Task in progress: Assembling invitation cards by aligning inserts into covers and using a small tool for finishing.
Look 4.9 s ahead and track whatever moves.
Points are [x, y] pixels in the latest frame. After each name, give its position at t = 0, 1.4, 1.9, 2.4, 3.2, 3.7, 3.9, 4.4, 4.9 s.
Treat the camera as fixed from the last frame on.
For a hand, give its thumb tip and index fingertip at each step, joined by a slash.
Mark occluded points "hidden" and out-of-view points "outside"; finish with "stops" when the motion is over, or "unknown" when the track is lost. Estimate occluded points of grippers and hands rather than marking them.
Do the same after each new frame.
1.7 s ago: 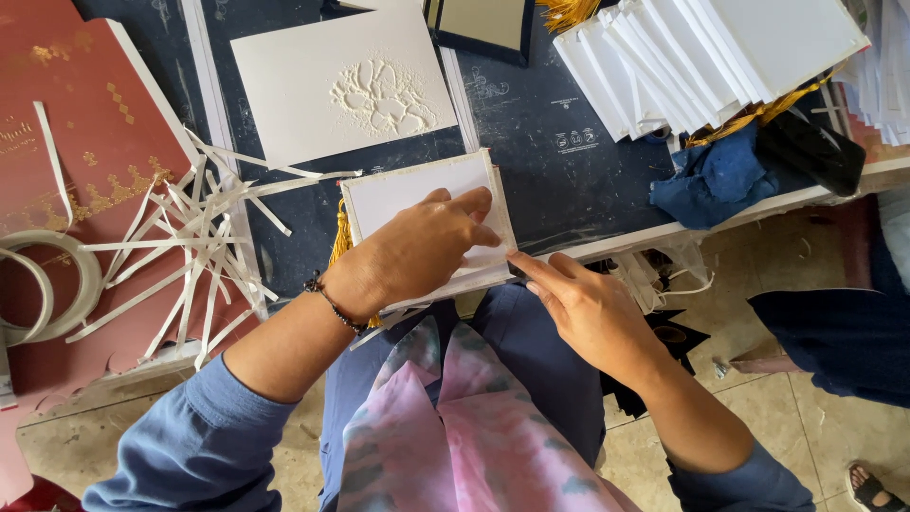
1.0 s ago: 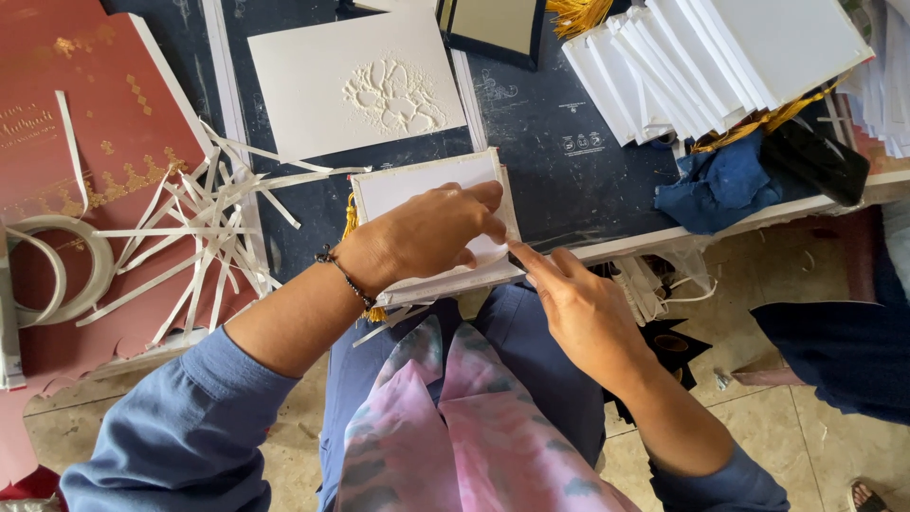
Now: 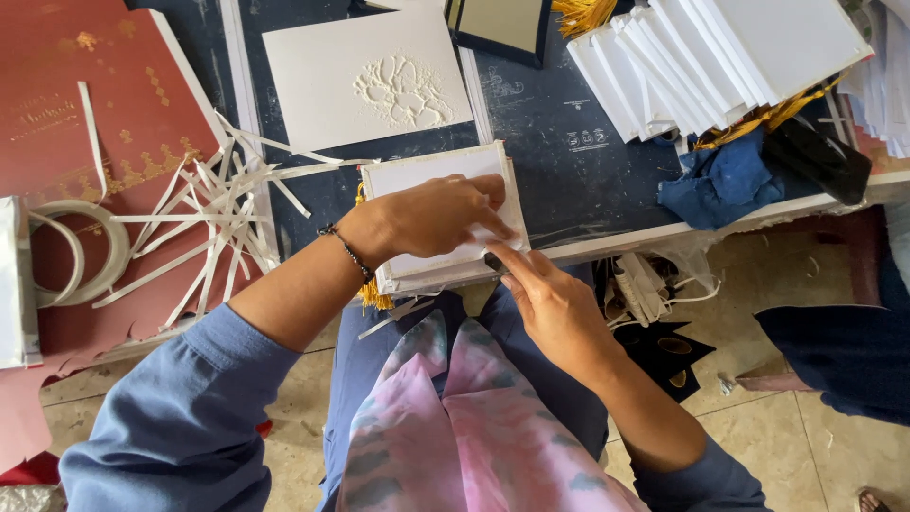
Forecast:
pink-handled craft knife: [496, 265] [499, 264] [487, 258] [490, 262] [510, 277] [516, 309] [487, 302] [424, 300] [429, 281]
thin white tape backing strip: hidden [437, 268] [432, 268] [431, 268] [434, 262] [445, 280] [433, 289] [408, 284] hidden
left hand: [469, 243]/[508, 241] [411, 260]/[463, 235] [410, 264]/[461, 235] [413, 265]/[460, 235] [417, 262]/[462, 241] [415, 266]/[455, 237] [411, 261]/[451, 235] [388, 270]/[433, 236] [388, 269]/[433, 238]
right hand: [508, 280]/[490, 247] [478, 276]/[477, 248] [469, 270]/[468, 255] [501, 264]/[484, 251] [480, 259]/[483, 272] [487, 289]/[488, 302] [471, 287]/[467, 282] [425, 275]/[418, 279] [421, 266]/[416, 275]

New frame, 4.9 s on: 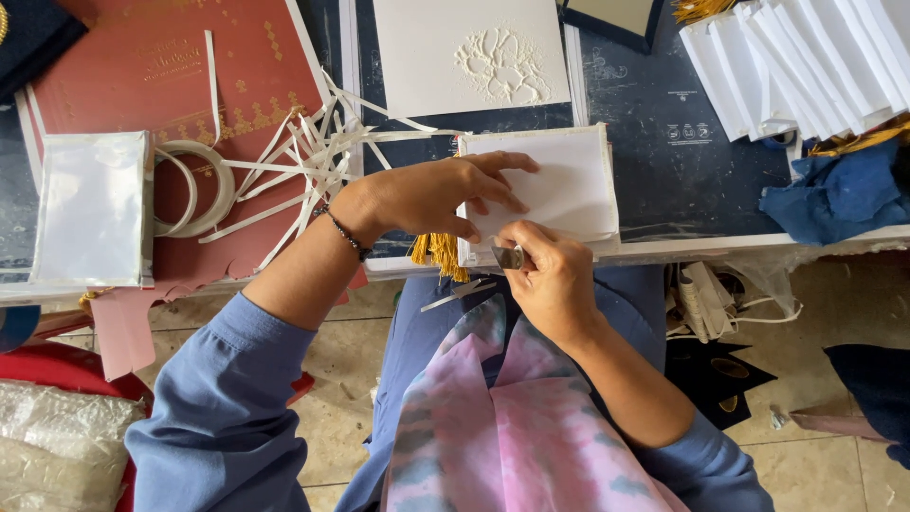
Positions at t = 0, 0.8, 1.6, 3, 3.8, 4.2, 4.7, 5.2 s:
pink-handled craft knife: [515, 259] [684, 249] [646, 227] [631, 237] [677, 201] [510, 244] [499, 247] [501, 248]
thin white tape backing strip: hidden hidden hidden hidden [438, 272] [460, 267] [465, 273] [470, 268]
left hand: [475, 242]/[525, 216] [596, 246]/[593, 230] [599, 228]/[598, 236] [603, 234]/[599, 243] [436, 260]/[423, 260] [472, 272]/[460, 264] [461, 275]/[466, 281] [463, 276]/[467, 282]
right hand: [507, 243]/[503, 251] [665, 257]/[670, 230] [602, 239]/[609, 231] [637, 243]/[639, 248] [672, 213]/[648, 214] [525, 254]/[519, 243] stops

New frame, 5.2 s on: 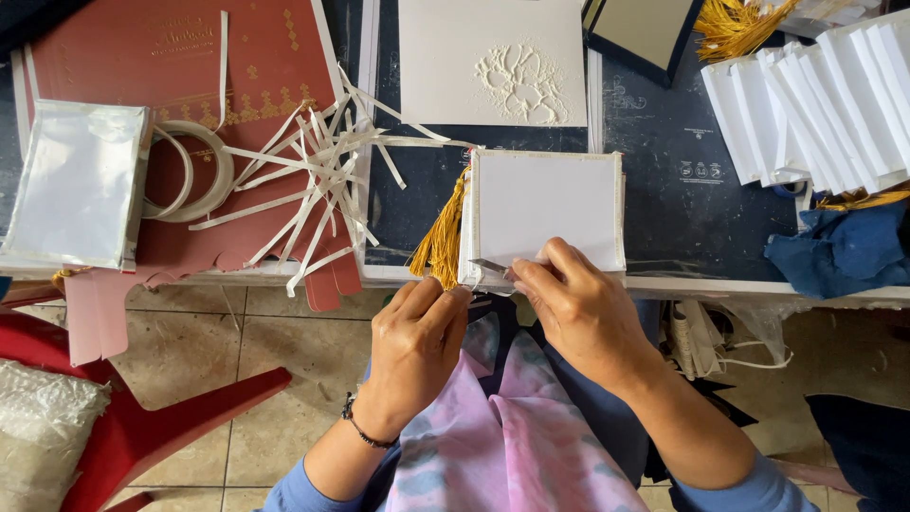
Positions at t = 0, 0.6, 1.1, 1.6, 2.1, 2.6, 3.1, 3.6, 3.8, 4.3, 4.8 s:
pink-handled craft knife: [503, 272] [502, 270] [498, 271] [582, 244] [668, 203] [690, 218] stops
thin white tape backing strip: [469, 290] [465, 287] [435, 290] [256, 221] [267, 182] hidden hidden hidden hidden hidden hidden
left hand: [461, 296]/[465, 303] [458, 293]/[460, 303] [439, 284]/[447, 291] [258, 233]/[258, 222] [280, 198]/[276, 179] [469, 239]/[473, 222] [470, 236]/[473, 221] [459, 219]/[467, 214] stops
right hand: [521, 279]/[517, 273] [524, 276]/[517, 272] [530, 281]/[514, 279] [588, 256]/[588, 254] [673, 212]/[673, 190] [629, 246]/[622, 226] [635, 251]/[627, 228] [581, 140]/[599, 85] [535, 126]/[551, 85] [520, 118]/[543, 80] [515, 125]/[533, 84]

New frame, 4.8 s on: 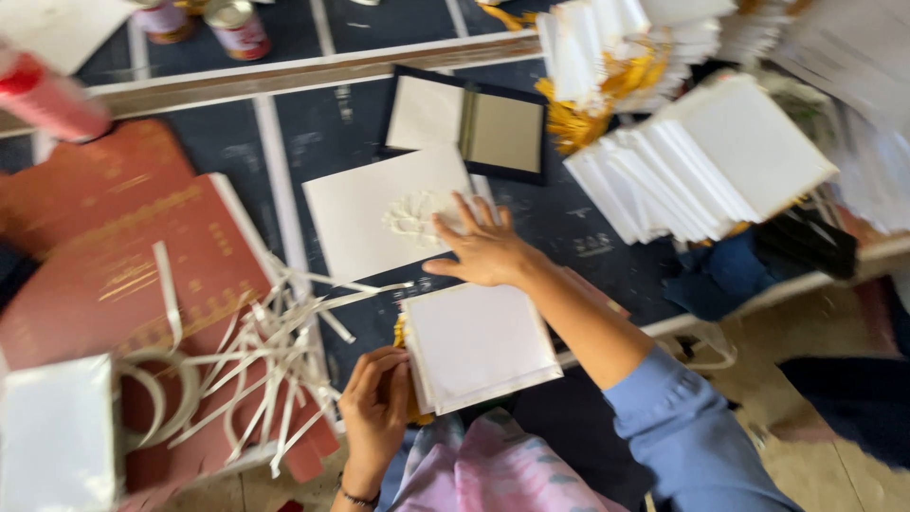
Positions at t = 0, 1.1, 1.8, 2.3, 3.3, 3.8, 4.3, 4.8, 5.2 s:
left hand: [400, 365]/[406, 358] [400, 368]/[408, 362] [396, 368]/[402, 361] [415, 393]/[421, 369] [428, 390]/[433, 381] [418, 391]/[435, 378] [409, 397]/[434, 379] stops
right hand: [426, 264]/[433, 217] [425, 261]/[421, 207] [532, 216]/[488, 229] [587, 410]/[561, 353] [527, 433]/[537, 363] [478, 442]/[475, 377] [455, 437]/[426, 398] [476, 429]/[443, 393] [525, 417]/[511, 373]

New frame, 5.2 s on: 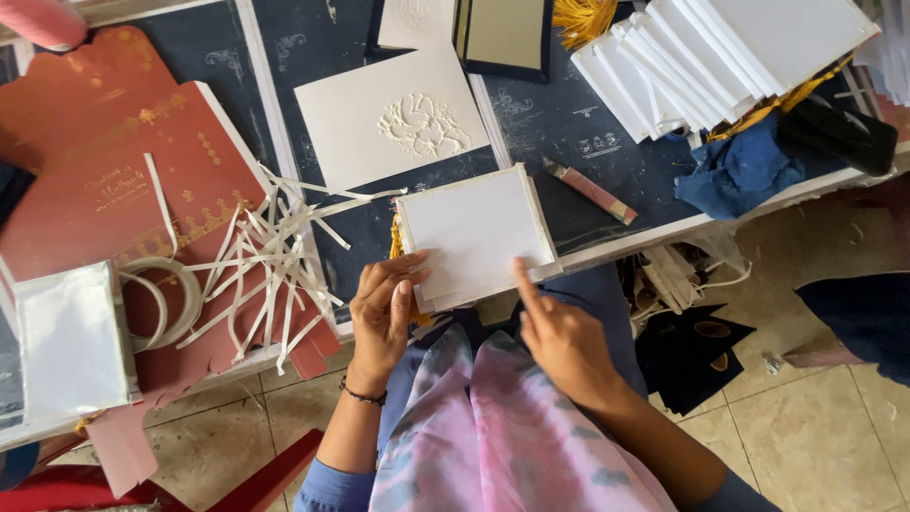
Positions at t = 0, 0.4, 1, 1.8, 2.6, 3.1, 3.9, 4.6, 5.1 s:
white card with gold tassel: [475, 236] [475, 236] [475, 236] [477, 234] [472, 234] [483, 230] [498, 281] stops
white card with gold tassel: [789, 26] [789, 26] [789, 26] [789, 26] [789, 26] [789, 26] [682, 133] [494, 229] [487, 225]
left hand: [403, 280]/[430, 271] [405, 281]/[430, 271] [406, 281]/[432, 270] [436, 296]/[411, 262] [418, 266]/[402, 260] [436, 267]/[409, 248] [394, 271]/[411, 265] [448, 271]/[421, 234] [427, 276]/[423, 257]
right hand: [527, 315]/[510, 267] [486, 325]/[460, 282] [478, 338]/[452, 290] [563, 296]/[560, 258] [546, 299]/[542, 260] [550, 290]/[522, 275] [666, 198]/[686, 174] [580, 218]/[586, 190] [611, 217]/[609, 190]

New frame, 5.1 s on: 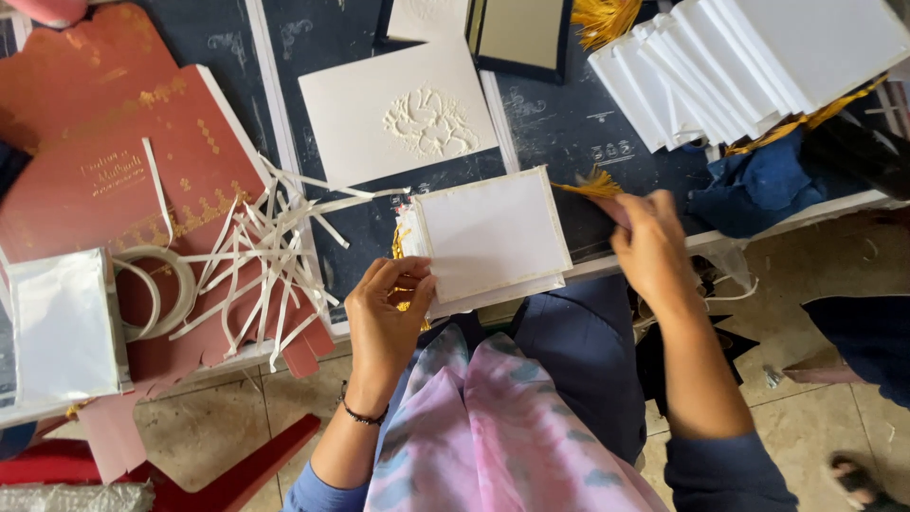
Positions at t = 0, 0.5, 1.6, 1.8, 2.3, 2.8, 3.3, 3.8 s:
pink-handled craft knife: [614, 210] [611, 287] [578, 284] stops
left hand: [427, 285]/[424, 266] [436, 321]/[441, 310] [528, 320]/[540, 279] [527, 315]/[541, 279] [524, 299]/[557, 274] [521, 300]/[557, 274] [522, 301]/[557, 273] [528, 296]/[550, 269]
right hand: [620, 231]/[621, 203] [622, 311]/[615, 272] [593, 303]/[568, 264] [593, 304]/[567, 264] [598, 305]/[570, 265] [592, 305]/[567, 266] stops

